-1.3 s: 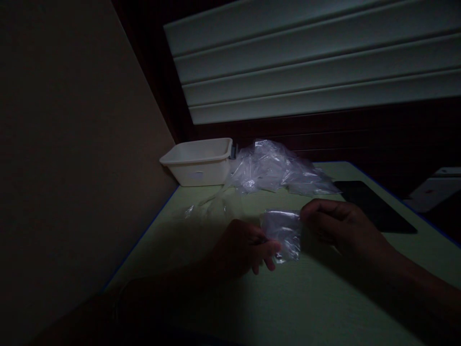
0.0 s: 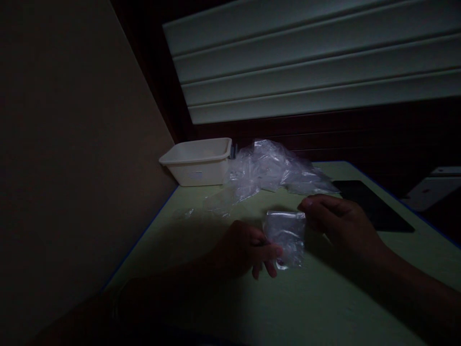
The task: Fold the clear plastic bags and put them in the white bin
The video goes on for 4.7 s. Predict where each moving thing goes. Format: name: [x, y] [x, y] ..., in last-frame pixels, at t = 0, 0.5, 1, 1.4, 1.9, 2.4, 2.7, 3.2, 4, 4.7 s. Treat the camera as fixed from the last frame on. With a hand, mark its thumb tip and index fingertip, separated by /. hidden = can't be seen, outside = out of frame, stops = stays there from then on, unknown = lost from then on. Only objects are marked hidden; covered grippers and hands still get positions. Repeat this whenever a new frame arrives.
small clear plastic bag: [285, 237] [275, 224] [274, 221] [278, 222] [278, 228] [277, 229] [277, 228] [276, 239] [276, 231] [279, 219]
left hand: [285, 249]/[282, 263] [277, 235]/[275, 252] [277, 233]/[275, 249] [284, 243]/[282, 246] [264, 212]/[264, 219] [262, 210]/[264, 214] [258, 208]/[255, 215] [265, 212]/[267, 219] [262, 209]/[266, 220] [271, 220]/[264, 237]
right hand: [301, 202]/[299, 213] [279, 234]/[277, 237] [276, 237]/[274, 237] [279, 232]/[278, 240] [279, 240]/[282, 246] [280, 239]/[283, 247] [280, 239]/[284, 246] [278, 252]/[282, 254] [278, 241]/[282, 248] [281, 227]/[283, 234]

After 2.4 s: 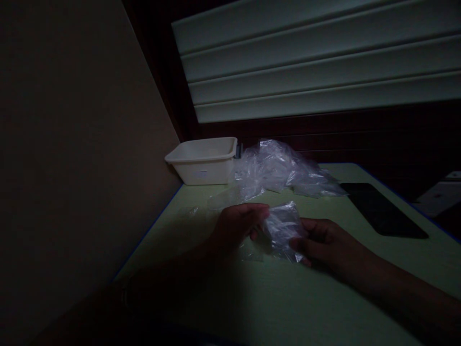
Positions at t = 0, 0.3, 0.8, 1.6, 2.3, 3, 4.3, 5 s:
small clear plastic bag: [283, 231] [283, 229] [282, 240] [283, 233] [285, 220] [282, 220] [290, 230] [298, 235]
left hand: [268, 210]/[269, 215] [264, 209]/[260, 215] [272, 213]/[273, 220] [269, 210]/[271, 221] [277, 221]/[270, 238] [272, 219]/[265, 237] [276, 223]/[271, 233] [266, 215]/[289, 222]
right hand: [286, 241]/[289, 249] [287, 240]/[290, 247] [285, 253]/[288, 256] [285, 243]/[288, 249] [288, 228]/[290, 236] [296, 223]/[291, 220] [305, 220]/[304, 215] [311, 220]/[310, 222]

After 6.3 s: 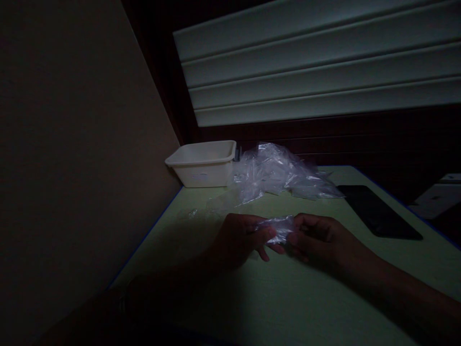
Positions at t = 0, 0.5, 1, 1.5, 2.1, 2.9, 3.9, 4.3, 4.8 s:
left hand: [281, 233]/[284, 231] [284, 237]/[286, 241] [280, 227]/[290, 231] [276, 223]/[287, 232] [283, 234]/[286, 232] [281, 237]/[281, 242] [277, 227]/[279, 220] [274, 223]/[279, 220] [274, 225]/[278, 216]
right hand: [287, 236]/[291, 239] [289, 222]/[291, 230] [291, 223]/[291, 229] [290, 224]/[286, 225] [292, 223]/[298, 231] [293, 226]/[294, 228] [294, 222]/[290, 225] [294, 223]/[284, 219] [296, 223]/[284, 213]

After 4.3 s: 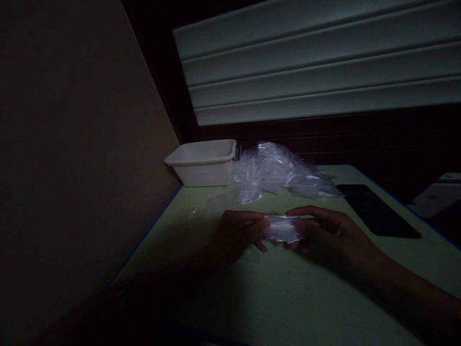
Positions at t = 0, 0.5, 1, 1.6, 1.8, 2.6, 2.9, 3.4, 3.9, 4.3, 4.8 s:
left hand: [274, 222]/[278, 219] [274, 224]/[278, 215] [276, 226]/[279, 222] [277, 230]/[275, 213] [278, 228]/[276, 216] [280, 231]/[285, 233] [279, 231]/[284, 238] [277, 230]/[281, 231] [280, 233]/[279, 220] [275, 226]/[278, 223] [276, 229]/[280, 219]
right hand: [293, 223]/[284, 218] [296, 222]/[284, 212] [300, 224]/[294, 224] [294, 224]/[290, 228] [293, 227]/[288, 226] [290, 226]/[285, 234] [292, 223]/[290, 238] [291, 229]/[281, 228] [293, 224]/[282, 221] [294, 224]/[282, 215] [295, 223]/[288, 221]

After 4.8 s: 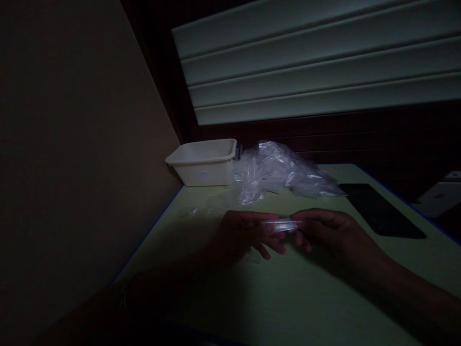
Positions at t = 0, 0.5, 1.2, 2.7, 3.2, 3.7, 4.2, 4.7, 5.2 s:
small clear plastic bag: [283, 226] [283, 228] [282, 235] [286, 234] [285, 229] [284, 222] stops
left hand: [277, 229]/[281, 219] [280, 233]/[282, 220] [284, 241]/[284, 261] [285, 242]/[286, 257] [278, 232]/[275, 234] [276, 228]/[276, 229] [272, 223]/[271, 228] [271, 224]/[270, 228] [272, 224]/[270, 213]
right hand: [296, 223]/[288, 221] [297, 223]/[291, 226] [293, 232]/[286, 229] [295, 227]/[292, 234] [297, 223]/[294, 231] [295, 218]/[289, 222] [294, 221]/[289, 219] [294, 223]/[295, 237] [295, 223]/[297, 239]

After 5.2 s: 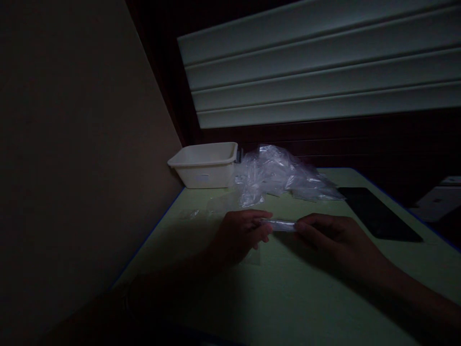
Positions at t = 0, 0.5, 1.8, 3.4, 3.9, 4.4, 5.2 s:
small clear plastic bag: [282, 225] [284, 225] [277, 213] hidden hidden hidden hidden
left hand: [273, 227]/[271, 216] [272, 227]/[271, 228] [264, 215]/[259, 221] unknown
right hand: [295, 225]/[296, 241] [296, 227]/[290, 223] [300, 218]/[298, 228] unknown

